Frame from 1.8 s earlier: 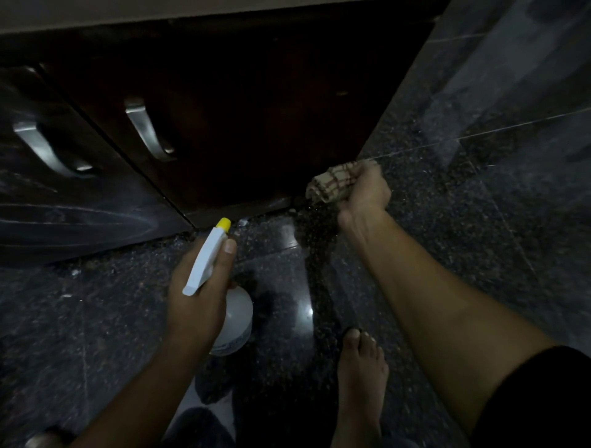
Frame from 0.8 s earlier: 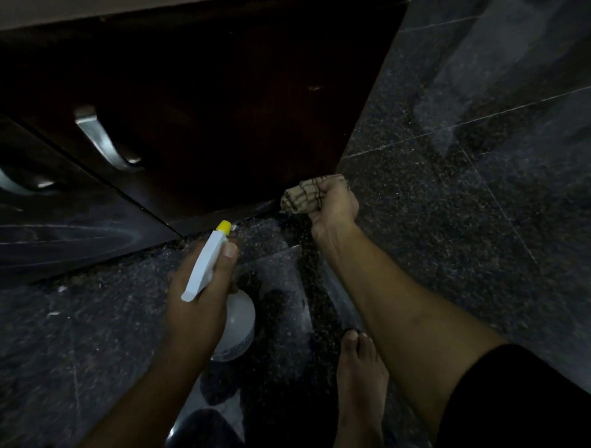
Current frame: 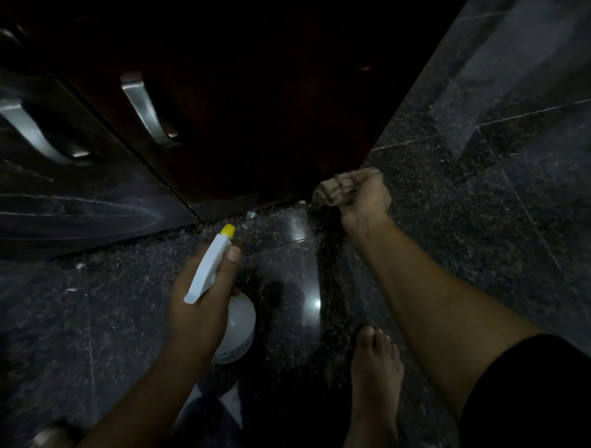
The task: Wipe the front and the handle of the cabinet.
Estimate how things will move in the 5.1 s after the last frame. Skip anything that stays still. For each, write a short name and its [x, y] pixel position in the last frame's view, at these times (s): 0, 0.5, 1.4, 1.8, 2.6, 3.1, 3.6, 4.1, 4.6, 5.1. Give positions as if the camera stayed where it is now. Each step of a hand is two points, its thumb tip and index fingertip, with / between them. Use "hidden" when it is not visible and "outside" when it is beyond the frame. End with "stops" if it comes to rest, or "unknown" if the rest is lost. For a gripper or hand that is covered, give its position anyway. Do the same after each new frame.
white spray bottle with yellow nozzle: [221, 288] [223, 290] [172, 314] [152, 325] [133, 321] [149, 321] [169, 311] [215, 295] [233, 289] [214, 296]
beige plaid cloth: [342, 188] [336, 195] [240, 208] [204, 209] [258, 209] [254, 216] [248, 218] [284, 210] [299, 203] [267, 216]
left hand: [231, 253]/[238, 254] [234, 257]/[241, 266] [178, 277]/[193, 284] [156, 288]/[173, 295] [134, 283]/[156, 287] [150, 285]/[170, 293] [177, 269]/[189, 285] [222, 261]/[230, 271] [243, 251]/[246, 268] [222, 263]/[232, 266]
right hand: [351, 184]/[350, 175] [340, 195]/[335, 189] [249, 203]/[246, 191] [209, 205]/[211, 197] [263, 205]/[263, 196] [256, 212]/[255, 199] [269, 212]/[264, 205] [298, 207]/[296, 201] [315, 203]/[311, 196] [277, 215]/[274, 207]

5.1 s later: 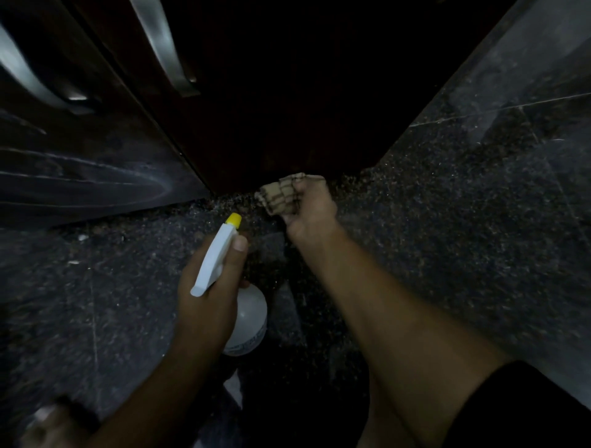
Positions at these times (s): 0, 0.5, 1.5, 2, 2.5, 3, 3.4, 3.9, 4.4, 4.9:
white spray bottle with yellow nozzle: [229, 279] [193, 286] [237, 264] [194, 285] [145, 294] [77, 312] outside outside outside outside
beige plaid cloth: [284, 194] [255, 202] [350, 179] [299, 190] [225, 204] [196, 177] [154, 143] [84, 96] [72, 61] [87, 88]
left hand: [240, 242]/[249, 246] [197, 250]/[209, 262] [248, 228]/[253, 243] [201, 249]/[212, 261] [145, 253]/[168, 261] [72, 259]/[116, 268] outside/[5, 259] outside outside outside
right hand: [296, 193]/[294, 184] [270, 202]/[262, 193] [372, 167]/[355, 169] [308, 184]/[301, 177] [237, 197]/[230, 190] [203, 169]/[196, 160] [152, 133]/[161, 123] [84, 82]/[100, 57] [54, 38]/[78, 3] [55, 64]/[80, 31]

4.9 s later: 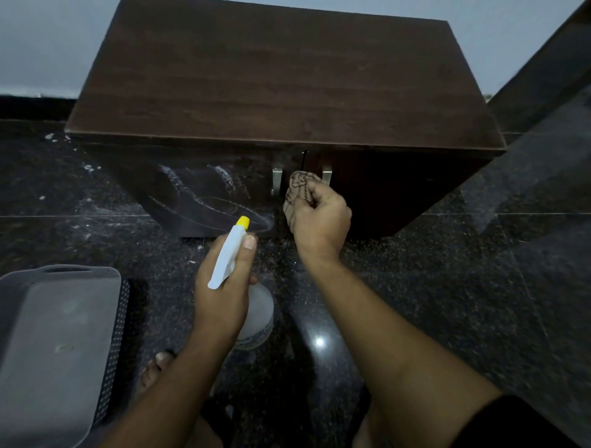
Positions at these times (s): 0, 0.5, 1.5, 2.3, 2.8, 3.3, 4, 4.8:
white spray bottle with yellow nozzle: [240, 277] [246, 275] [265, 278] [273, 280] [274, 278] [270, 274] stops
beige plaid cloth: [299, 196] [298, 211] [324, 193] [324, 196] [324, 203] [307, 216] [322, 197] [318, 182]
left hand: [247, 239]/[257, 242] [253, 237]/[264, 242] [277, 240]/[284, 243] [284, 245]/[290, 251] [285, 244]/[290, 250] [279, 240]/[286, 244] [274, 238]/[283, 238] [276, 240]/[282, 247]
right hand: [296, 190]/[301, 177] [304, 205]/[303, 193] [326, 188]/[330, 180] [328, 185]/[337, 188] [324, 197]/[337, 194] [313, 198]/[327, 200] [326, 172]/[335, 172] [322, 177]/[324, 178]

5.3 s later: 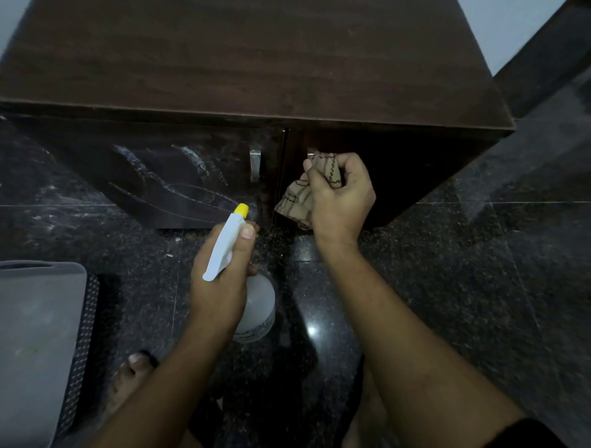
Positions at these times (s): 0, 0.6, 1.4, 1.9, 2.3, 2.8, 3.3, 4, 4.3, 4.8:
white spray bottle with yellow nozzle: [238, 268] [238, 264] [226, 260] [223, 261] [224, 262] [221, 262] [209, 264] [193, 252] [171, 265] [107, 286]
beige plaid cloth: [307, 189] [289, 206] [283, 204] [287, 205] [295, 206] [294, 189] [306, 192] [356, 181] [325, 168] [252, 143]
left hand: [246, 227]/[256, 235] [243, 224]/[254, 229] [230, 217]/[243, 215] [229, 218]/[242, 218] [229, 219]/[242, 214] [226, 217]/[240, 216] [220, 218]/[232, 229] [205, 202]/[218, 210] [182, 214]/[198, 225] [138, 217]/[164, 232]
right hand: [313, 161]/[324, 170] [303, 187]/[311, 186] [298, 189]/[301, 186] [301, 190]/[305, 185] [307, 185]/[312, 181] [305, 185]/[303, 174] [330, 175]/[334, 161] [368, 164]/[365, 156] [319, 150]/[331, 143] [253, 170]/[241, 148]

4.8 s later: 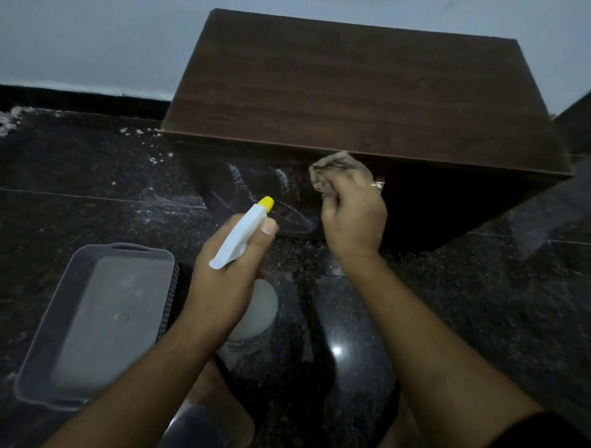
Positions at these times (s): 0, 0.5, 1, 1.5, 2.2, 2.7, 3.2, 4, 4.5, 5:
white spray bottle with yellow nozzle: [245, 266] [268, 227] [256, 225] [228, 214] [185, 216] [158, 224] [166, 233] [140, 234] [132, 237] [133, 235]
beige plaid cloth: [334, 171] [329, 174] [317, 174] [314, 171] [274, 166] [241, 159] [290, 163] [215, 154] [215, 156] [191, 155]
left hand: [274, 222]/[278, 234] [282, 185]/[291, 187] [266, 182]/[275, 177] [235, 173]/[244, 166] [187, 178]/[192, 169] [167, 187]/[178, 192] [180, 199]/[189, 204] [147, 196]/[161, 196] [136, 198]/[149, 192] [137, 197]/[149, 197]
right hand: [333, 192]/[325, 174] [325, 194]/[316, 182] [320, 191]/[309, 178] [325, 192]/[315, 173] [282, 184]/[274, 167] [252, 182]/[241, 161] [292, 186]/[285, 161] [225, 175]/[215, 155] [215, 176]/[206, 155] [200, 171]/[187, 149]

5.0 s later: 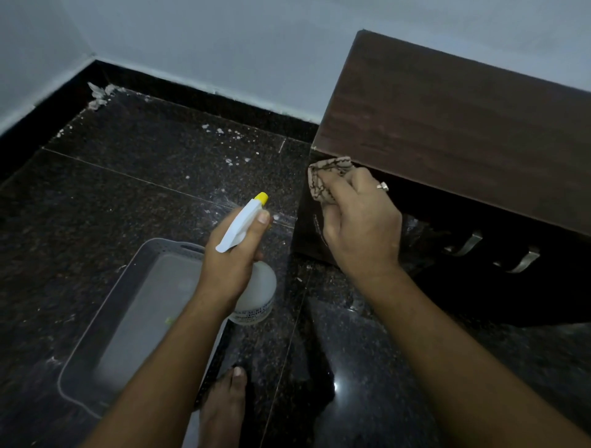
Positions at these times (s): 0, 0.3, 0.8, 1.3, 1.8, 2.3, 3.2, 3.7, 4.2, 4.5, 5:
white spray bottle with yellow nozzle: [246, 252] [247, 247] [250, 249] [264, 251] [276, 254] [255, 256] [256, 260] [253, 260] [252, 261] [255, 261] [267, 264]
beige plaid cloth: [328, 177] [335, 155] [310, 171] [356, 183] [358, 185] [323, 199] [334, 203] [322, 198] [312, 191] [316, 190] [341, 211]
left hand: [263, 213]/[267, 212] [266, 209]/[271, 207] [270, 211]/[272, 207] [287, 215]/[285, 207] [297, 219]/[296, 218] [272, 221]/[276, 218] [273, 223]/[279, 216] [270, 227]/[275, 221] [270, 227]/[275, 222] [273, 227]/[280, 219] [286, 229]/[290, 221]
right hand: [333, 197]/[325, 171] [333, 168]/[332, 138] [316, 197]/[312, 173] [361, 203]/[360, 180] [355, 200]/[354, 179] [328, 212]/[320, 190] [343, 213]/[346, 202] [336, 189]/[328, 198] [327, 192]/[326, 191] [328, 196]/[328, 194] [356, 204]/[354, 204]

